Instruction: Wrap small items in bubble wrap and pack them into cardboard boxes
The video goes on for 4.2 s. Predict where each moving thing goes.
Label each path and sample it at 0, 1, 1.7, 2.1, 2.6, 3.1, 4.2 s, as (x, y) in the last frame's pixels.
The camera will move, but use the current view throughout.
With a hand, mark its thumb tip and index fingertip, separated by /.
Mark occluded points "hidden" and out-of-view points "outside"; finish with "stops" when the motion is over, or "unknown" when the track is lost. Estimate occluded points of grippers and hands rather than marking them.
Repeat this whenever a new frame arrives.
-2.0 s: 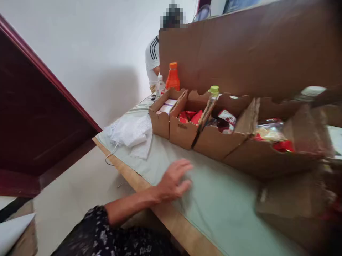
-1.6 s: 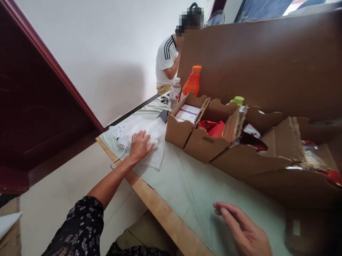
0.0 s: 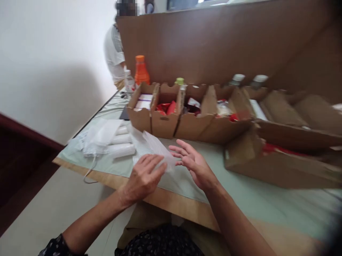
bubble wrap sheet: (158, 151) (215, 191) (212, 191) (214, 185) (208, 181) (206, 178) (207, 184)
left hand: (159, 169)/(166, 166) (191, 202)/(196, 184) (189, 184)/(194, 176) (191, 180)/(188, 166) (190, 187)/(188, 183) (190, 188)/(190, 174) (207, 189)/(202, 187)
right hand: (179, 155)/(175, 142) (236, 210)/(234, 193) (233, 190)/(231, 184) (238, 180)/(240, 172) (214, 206)/(208, 201) (211, 205)/(208, 196) (206, 195)/(200, 191)

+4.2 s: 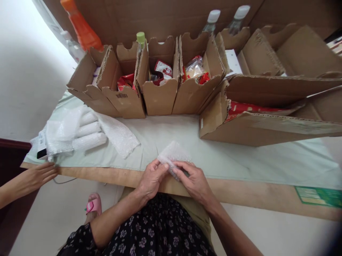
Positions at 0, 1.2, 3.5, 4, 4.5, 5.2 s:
bubble wrap sheet: (174, 158) outside hidden hidden hidden hidden
cardboard box of red and pink packets: (267, 112) (267, 112) (281, 118) outside outside outside
left hand: (171, 163)/(171, 160) (228, 138)/(249, 109) (230, 138)/(218, 109) (281, 221)/(283, 164) (255, 179)/(273, 158) (276, 156)/(263, 128)
right hand: (175, 167)/(170, 165) outside (303, 145)/(303, 133) unknown

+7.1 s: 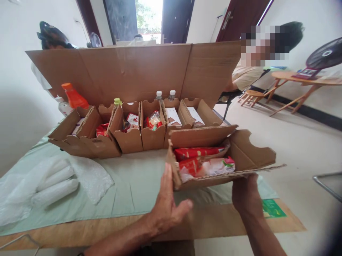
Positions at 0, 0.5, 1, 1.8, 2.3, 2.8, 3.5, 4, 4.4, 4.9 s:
cardboard box of red and pink packets: (216, 158) (231, 152) (242, 147) (220, 121) stops
cardboard box with white carton: (199, 115) (199, 115) (199, 115) (199, 115) (216, 146) (262, 193) (184, 164) (169, 153) (166, 149) (160, 146)
left hand: (190, 201)/(171, 165) (235, 237)/(226, 191) (186, 197)/(191, 187) (186, 197)/(193, 190) (177, 184)/(176, 167) (201, 211)/(193, 174) (152, 194)/(146, 181) (142, 174)/(141, 164) (140, 171)/(141, 160) (135, 170)/(135, 157)

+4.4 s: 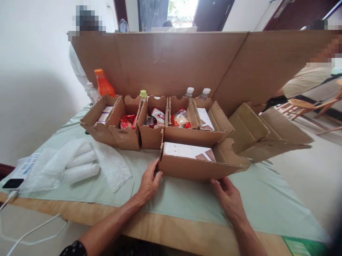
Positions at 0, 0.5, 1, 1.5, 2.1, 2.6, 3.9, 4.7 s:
bubble wrap sheet: (114, 166) (114, 166) (114, 166) (123, 173) (178, 193) (185, 195) (179, 192) (177, 191)
cardboard box with white carton: (199, 156) (193, 151) (191, 152) (191, 152) (191, 152) (193, 151) (184, 151) (184, 151)
left hand: (160, 171)/(162, 160) (155, 169)/(156, 156) (156, 209)/(160, 189) (151, 212)/(159, 201) (152, 186)/(150, 172) (157, 175)/(152, 157) (149, 179)/(148, 168) (146, 180)/(146, 175)
right hand: (210, 177)/(209, 173) (204, 176)/(203, 175) (131, 181)/(127, 180) (135, 171)/(131, 173) (197, 186)/(191, 186) (209, 171)/(214, 173) (205, 189)/(205, 182) (202, 184)/(203, 180)

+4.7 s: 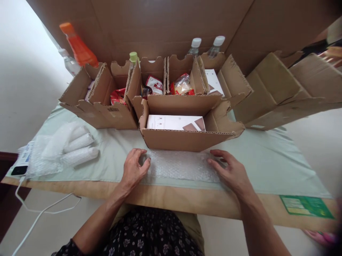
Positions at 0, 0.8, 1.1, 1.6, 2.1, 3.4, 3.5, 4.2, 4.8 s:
bubble wrap sheet: (179, 166) (177, 170) (179, 173) (181, 170) (181, 170) (183, 172) stops
left hand: (147, 158)/(147, 154) (148, 163)/(144, 154) (148, 164)/(145, 153) (159, 147)/(154, 132) (153, 148)/(152, 136) (160, 184)/(164, 174) (161, 187)/(165, 172) (166, 171)/(164, 176) (169, 177)/(174, 177)
right hand: (207, 157)/(208, 153) (203, 159)/(205, 156) (206, 160)/(206, 156) (208, 144)/(208, 138) (207, 147)/(206, 139) (173, 205)/(177, 177) (172, 199)/(171, 178) (172, 195)/(174, 182) (189, 188)/(185, 181)

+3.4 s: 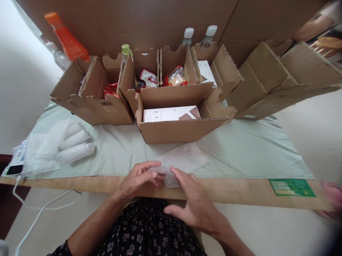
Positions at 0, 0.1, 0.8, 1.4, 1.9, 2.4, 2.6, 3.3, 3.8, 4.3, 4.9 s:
bubble wrap sheet: (179, 161) (179, 162) (182, 162) (181, 161) (180, 165) (178, 163) (172, 169) (199, 161) (210, 109) (210, 111) (209, 114)
left hand: (157, 173)/(161, 165) (158, 176)/(162, 162) (164, 163)/(161, 167) (166, 167)/(171, 168) (169, 169)/(175, 165) (166, 163)/(163, 154) (170, 166)/(169, 159) (167, 172)/(169, 157) (146, 151)/(152, 144) (147, 149)/(151, 144) (140, 146)/(137, 137)
right hand: (170, 192)/(173, 166) (169, 187)/(168, 168) (169, 184)/(170, 172) (185, 177)/(181, 170) (185, 175)/(181, 169) (184, 168)/(180, 163) (179, 174)/(176, 171) (196, 166)/(191, 160) (213, 106)/(223, 114) unknown

